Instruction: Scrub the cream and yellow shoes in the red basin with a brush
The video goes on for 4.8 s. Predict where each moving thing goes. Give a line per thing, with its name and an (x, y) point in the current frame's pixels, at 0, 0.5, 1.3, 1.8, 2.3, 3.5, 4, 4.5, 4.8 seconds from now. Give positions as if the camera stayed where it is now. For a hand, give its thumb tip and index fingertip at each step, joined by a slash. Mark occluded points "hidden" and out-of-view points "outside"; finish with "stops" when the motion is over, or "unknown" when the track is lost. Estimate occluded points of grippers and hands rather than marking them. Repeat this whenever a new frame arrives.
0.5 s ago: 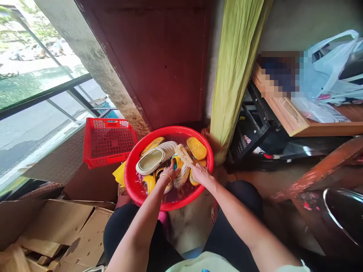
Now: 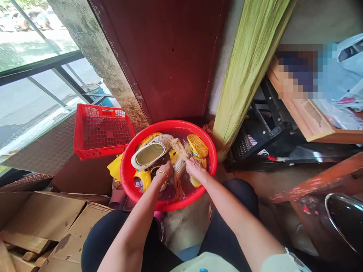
long-handled scrub brush: (181, 150) (185, 162) (181, 148) (167, 148) (166, 162) (183, 144) (176, 144) (167, 150) (190, 143)
cream clog: (178, 169) (175, 164) (170, 154) (169, 158) (168, 151) (165, 155) (162, 153) (161, 153) (165, 153)
yellow child's clog with green charm: (173, 157) (181, 161) stops
left hand: (171, 167)/(172, 165) (179, 188)/(176, 166) (172, 156)/(169, 151) (161, 160)/(164, 159) (161, 165)/(160, 152) (150, 163)/(156, 157) (148, 163)/(153, 155) (148, 163)/(154, 156) (148, 162)/(156, 158)
right hand: (189, 166)/(185, 160) (193, 178)/(189, 169) (193, 164)/(189, 156) (179, 164)/(175, 157) (183, 176)/(175, 167) (190, 163)/(186, 154) (185, 166)/(182, 157) (182, 170)/(178, 159) (192, 159)/(190, 150)

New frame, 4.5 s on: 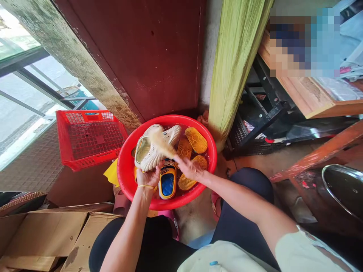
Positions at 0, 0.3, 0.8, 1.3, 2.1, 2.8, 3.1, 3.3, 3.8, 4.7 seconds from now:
long-handled scrub brush: (164, 147) (187, 137) (143, 170) (156, 157) (155, 162) (193, 141) (184, 155) (172, 153) (190, 138) (188, 142)
cream clog: (158, 151) (161, 152) (160, 154) (162, 151) (161, 153) (183, 158) (179, 159) (182, 156) (185, 150) (186, 148)
left hand: (146, 163)/(152, 155) (146, 163)/(153, 157) (146, 161)/(152, 158) (144, 161)/(151, 156) (161, 171)/(156, 163) (174, 179)/(178, 164) (179, 175)/(168, 161) (179, 175)/(169, 161) (179, 165)/(180, 159) (191, 176)/(185, 167)
right hand: (183, 165)/(177, 155) (191, 153)/(188, 143) (177, 178)/(165, 170) (185, 167)/(176, 159) (179, 173)/(170, 164) (203, 150)/(199, 145) (196, 169)/(191, 161) (192, 163)/(185, 156) (201, 149)/(197, 148) (198, 151)/(195, 150)

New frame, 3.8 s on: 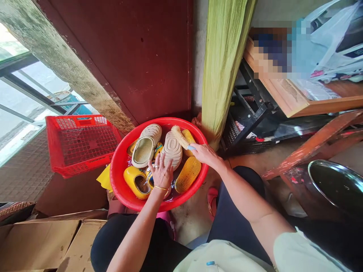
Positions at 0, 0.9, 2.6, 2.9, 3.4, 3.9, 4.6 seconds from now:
long-handled scrub brush: (182, 139) (180, 143) (156, 146) (175, 146) (150, 170) (175, 137) (161, 139)
yellow child's clog with green charm: (188, 175) (187, 170) (159, 158) (157, 159) (158, 157) (158, 156) (166, 157)
left hand: (172, 166)/(173, 160) (184, 176)/(179, 168) (149, 160)/(157, 160) (148, 159)/(157, 161) unknown
right hand: (193, 149)/(190, 149) (190, 152)/(188, 150) (174, 160)/(169, 152) (182, 158)/(178, 151) (173, 187)/(164, 177) (182, 153)/(179, 145) (183, 155)/(178, 147)

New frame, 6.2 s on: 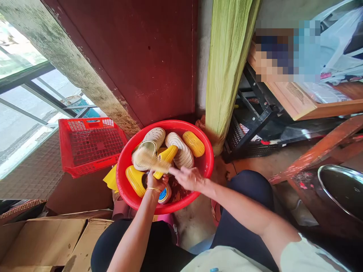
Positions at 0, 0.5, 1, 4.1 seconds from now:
long-handled scrub brush: (153, 162) (180, 145) (165, 153) (182, 147)
yellow child's clog with green charm: (166, 160) (169, 163) (172, 165) (170, 163)
right hand: (179, 175)/(171, 166) (188, 161)/(184, 152) (186, 164)/(180, 157) (192, 158)/(189, 152)

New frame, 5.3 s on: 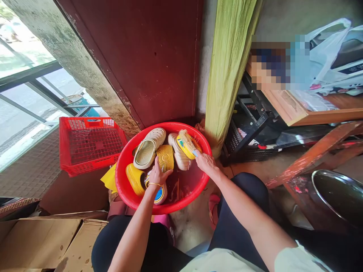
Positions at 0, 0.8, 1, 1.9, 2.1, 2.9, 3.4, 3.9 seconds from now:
long-handled scrub brush: (190, 144) (176, 147) (156, 172) (183, 148) (178, 143) (178, 146) (178, 149) (165, 157)
yellow child's clog with green charm: (165, 159) (168, 164) (169, 163) (164, 159) (162, 158) (167, 163) (167, 164) (164, 168)
left hand: (173, 172)/(161, 159) (164, 169)/(158, 162) (150, 164)/(158, 163) (161, 174)/(154, 158) (159, 173)/(149, 157) (165, 179)/(158, 162) (159, 182)/(163, 169) (169, 170)/(165, 168)
right hand: (196, 159)/(195, 152) (185, 165)/(183, 158) (174, 186)/(168, 176) (191, 158)/(189, 152) (188, 160)/(186, 151) (188, 160)/(184, 152) (189, 163)/(185, 155) (181, 177)/(175, 167)

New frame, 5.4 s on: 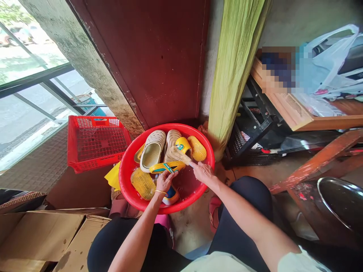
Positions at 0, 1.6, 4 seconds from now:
long-handled scrub brush: (181, 156) (176, 147) (171, 172)
yellow child's clog with green charm: (167, 167) (158, 157) (173, 173)
left hand: (176, 172)/(177, 172) (153, 163)/(154, 165) (163, 176)/(163, 172)
right hand: (193, 169)/(189, 162) (185, 168)/(182, 158) (187, 185)/(180, 177)

